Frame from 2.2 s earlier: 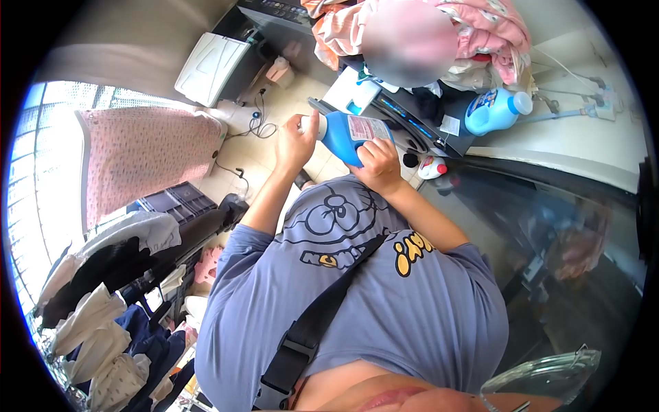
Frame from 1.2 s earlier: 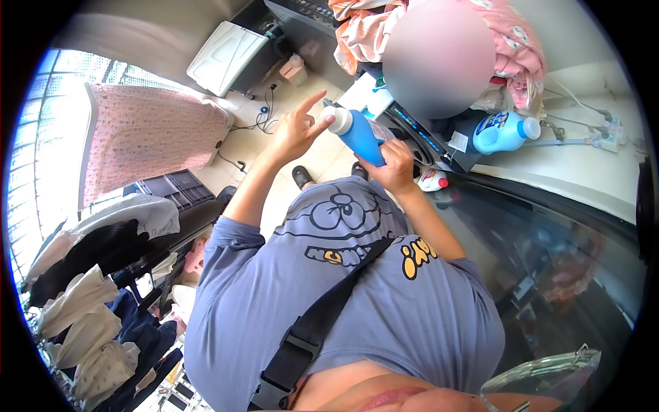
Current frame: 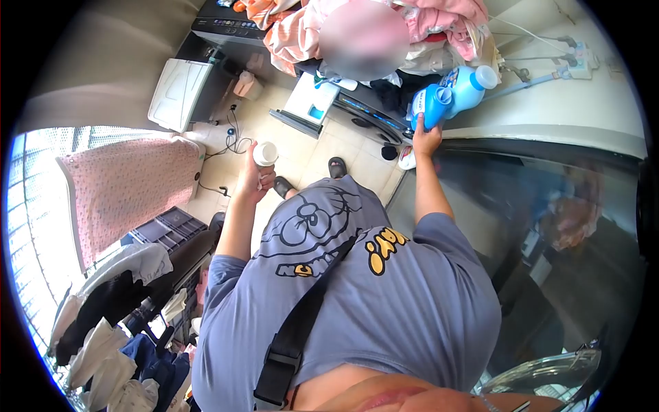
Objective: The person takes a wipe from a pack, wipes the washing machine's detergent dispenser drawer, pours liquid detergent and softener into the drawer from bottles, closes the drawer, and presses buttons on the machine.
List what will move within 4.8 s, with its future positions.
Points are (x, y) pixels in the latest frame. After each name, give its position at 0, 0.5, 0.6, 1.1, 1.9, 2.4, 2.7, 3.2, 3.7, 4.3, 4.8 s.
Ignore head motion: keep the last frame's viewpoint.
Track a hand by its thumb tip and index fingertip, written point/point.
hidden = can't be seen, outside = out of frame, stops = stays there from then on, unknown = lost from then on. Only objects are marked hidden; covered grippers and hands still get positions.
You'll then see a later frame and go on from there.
blue detergent bottle: (429, 108) (430, 106) (430, 106) (430, 106) (430, 106) (430, 106) (431, 105) (431, 121) (400, 98) (360, 114) (340, 101)
white bottle cap: (266, 153) (242, 174) (238, 181) (223, 192) (223, 193) (235, 181) (250, 170) (255, 164) (239, 163) (228, 173) (221, 180)
left hand: (254, 143)/(267, 162) (229, 168)/(249, 179) (224, 172)/(243, 184) (211, 186)/(228, 197) (212, 188)/(226, 200) (223, 173)/(239, 186) (240, 161)/(253, 176) (244, 154)/(258, 171) (229, 153)/(244, 169) (216, 166)/(234, 175) (211, 175)/(225, 185)
right hand: (420, 114)/(426, 121) (341, 131)/(344, 129) (334, 110)/(333, 106) (334, 99)/(331, 102) (342, 92)/(336, 94) (358, 101)/(368, 109) (417, 114)/(433, 122) (459, 115)/(451, 121) (439, 89)/(427, 96) (343, 105)/(361, 103) (327, 105)/(336, 93)

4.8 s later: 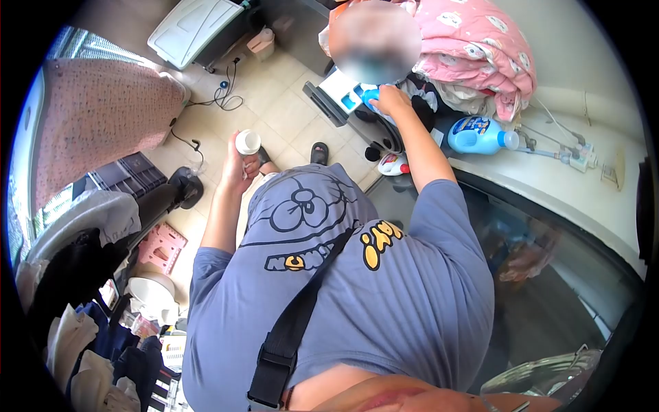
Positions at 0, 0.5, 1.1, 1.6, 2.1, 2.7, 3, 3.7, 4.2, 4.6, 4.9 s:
blue detergent bottle: (375, 101) (374, 96) (376, 94) (375, 91) (373, 88) (371, 88) (373, 89) (374, 113) (386, 139) (402, 164) (406, 178)
white bottle cap: (247, 142) (237, 140) (229, 144) (229, 147) (228, 152) (225, 150) (227, 151) (253, 141) (347, 110) (393, 145) (404, 167)
left hand: (236, 132)/(250, 148) (225, 132)/(240, 147) (218, 136)/(234, 150) (217, 139)/(232, 153) (217, 144)/(232, 157) (214, 143)/(229, 156) (216, 143)/(231, 156) (240, 130)/(253, 145) (346, 101)/(342, 109) (405, 168)/(404, 134) (396, 183)/(417, 141)
right hand: (372, 103)/(383, 95) (367, 91)/(369, 82) (362, 91)/(367, 77) (361, 88)/(365, 73) (358, 87)/(362, 72) (359, 87)/(363, 71) (361, 89)/(364, 72) (372, 125)/(387, 124) (383, 164)/(405, 165) (402, 192)/(424, 188) (414, 212)/(426, 200)

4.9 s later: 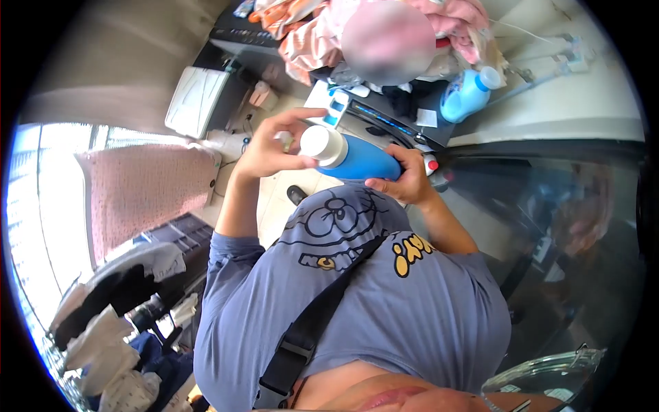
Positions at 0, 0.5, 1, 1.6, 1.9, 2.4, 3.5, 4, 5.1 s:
blue detergent bottle: (360, 159) (457, 127) (445, 106) stops
white bottle cap: (322, 145) (468, 107) (456, 92) stops
crumpled white wipe: (284, 139) hidden hidden hidden hidden hidden hidden (254, 158) hidden
left hand: (316, 161)/(323, 117) (284, 127)/(287, 129) (284, 138)/(285, 139) (260, 168)/(262, 168) (250, 180)/(251, 185) (255, 167)/(256, 170) (262, 174)/(264, 177) (237, 150)/(247, 143) (199, 146)/(206, 155)
right hand: (366, 186)/(383, 170) (446, 139)/(452, 141) (434, 114)/(443, 118) (349, 106)/(354, 93) (336, 125)/(342, 122) (334, 141)/(343, 128) (338, 146)/(345, 129) (281, 166)/(266, 143) (297, 158)/(303, 127)

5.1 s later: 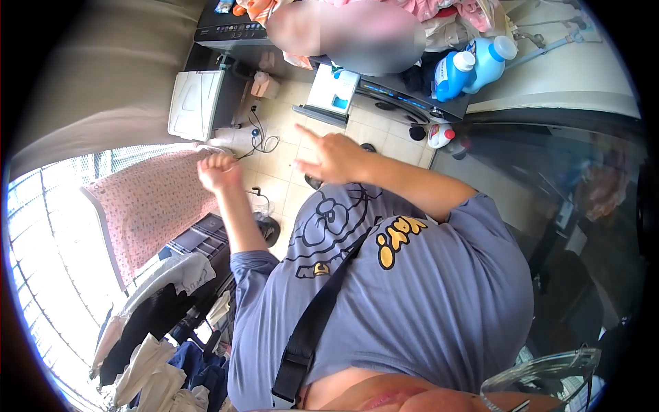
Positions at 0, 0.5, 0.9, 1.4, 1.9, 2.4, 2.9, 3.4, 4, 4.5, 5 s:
detergent dispenser drawer: (331, 93) (331, 93) (336, 76) (331, 76) (331, 76) (331, 76) (331, 76) hidden hidden hidden hidden
crumpled white wipe: hidden hidden hidden (278, 191) (288, 188) (294, 190) (298, 190) (268, 287) hidden hidden hidden
left hand: (200, 163)/(208, 171) (239, 196)/(247, 207) (241, 189)/(249, 201) (260, 165)/(264, 180) (269, 159)/(274, 176) (276, 160)/(280, 177) (274, 179)/(285, 188) (251, 293)/(264, 286) (284, 369)/(285, 365) (335, 372)/(333, 371) (356, 381)/(355, 379)
right hand: (300, 164)/(302, 127) (321, 140)/(332, 129) (338, 96)/(353, 81) (416, 112)/(416, 119) (427, 107)/(429, 117) (424, 107)/(429, 113) (320, 193)/(307, 182) (286, 300)/(274, 291) (279, 375)/(282, 367) (277, 377)/(284, 375) (313, 395)/(319, 394)

